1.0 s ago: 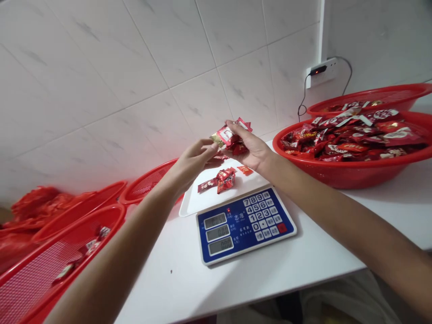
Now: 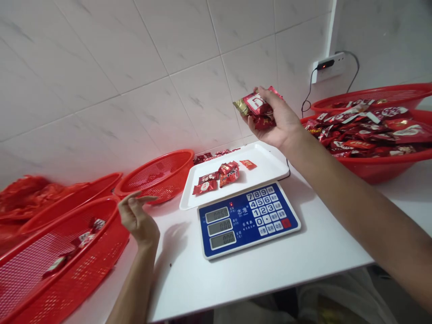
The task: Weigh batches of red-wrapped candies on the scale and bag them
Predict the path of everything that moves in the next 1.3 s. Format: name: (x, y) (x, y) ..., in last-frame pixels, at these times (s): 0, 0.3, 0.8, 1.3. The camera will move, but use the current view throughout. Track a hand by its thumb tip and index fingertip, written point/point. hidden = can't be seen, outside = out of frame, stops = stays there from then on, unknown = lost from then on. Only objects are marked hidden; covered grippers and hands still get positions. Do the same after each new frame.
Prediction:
handful of red-wrapped candies: (257, 109) (257, 111) (251, 119) (239, 150)
left hand: (134, 194)/(140, 193) (148, 196)/(152, 196) (231, 166)/(218, 153) (247, 174)/(241, 162)
right hand: (254, 84)/(254, 93) (251, 88)/(252, 94) (244, 97)/(244, 103) (227, 136)/(232, 139)

